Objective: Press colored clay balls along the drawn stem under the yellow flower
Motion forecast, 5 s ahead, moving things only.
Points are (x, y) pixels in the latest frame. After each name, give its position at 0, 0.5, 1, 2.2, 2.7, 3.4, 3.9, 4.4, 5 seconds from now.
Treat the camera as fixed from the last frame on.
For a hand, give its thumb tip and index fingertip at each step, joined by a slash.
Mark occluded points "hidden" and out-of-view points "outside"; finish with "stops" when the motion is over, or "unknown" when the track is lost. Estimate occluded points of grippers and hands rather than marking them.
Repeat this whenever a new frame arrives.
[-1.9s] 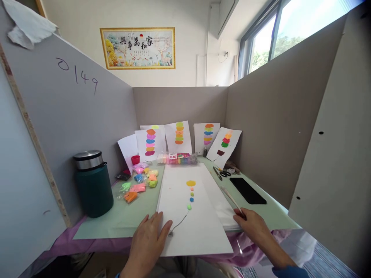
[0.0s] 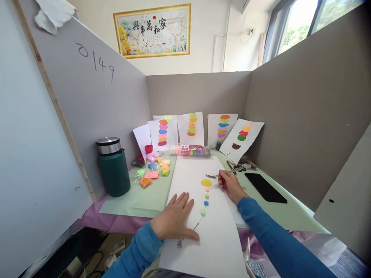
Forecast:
metal fork: (223, 175) (226, 171) (217, 161) (219, 169) (215, 172) (215, 171) (214, 170) (211, 167) (213, 169)
left hand: (200, 240)/(195, 200) (204, 212)/(198, 188) (205, 173)/(206, 177) (200, 191)/(197, 189) (199, 192)/(198, 186) (199, 192)/(198, 186) (200, 192)/(198, 186) (201, 195)/(199, 188) (202, 194)/(199, 189)
right hand: (218, 170)/(221, 174) (223, 167)/(222, 173) (205, 165)/(205, 169) (213, 173)/(212, 175) (213, 174)/(212, 176) (212, 173)/(212, 176) (213, 174)/(212, 176) (209, 171)/(209, 172) (210, 173)/(211, 175)

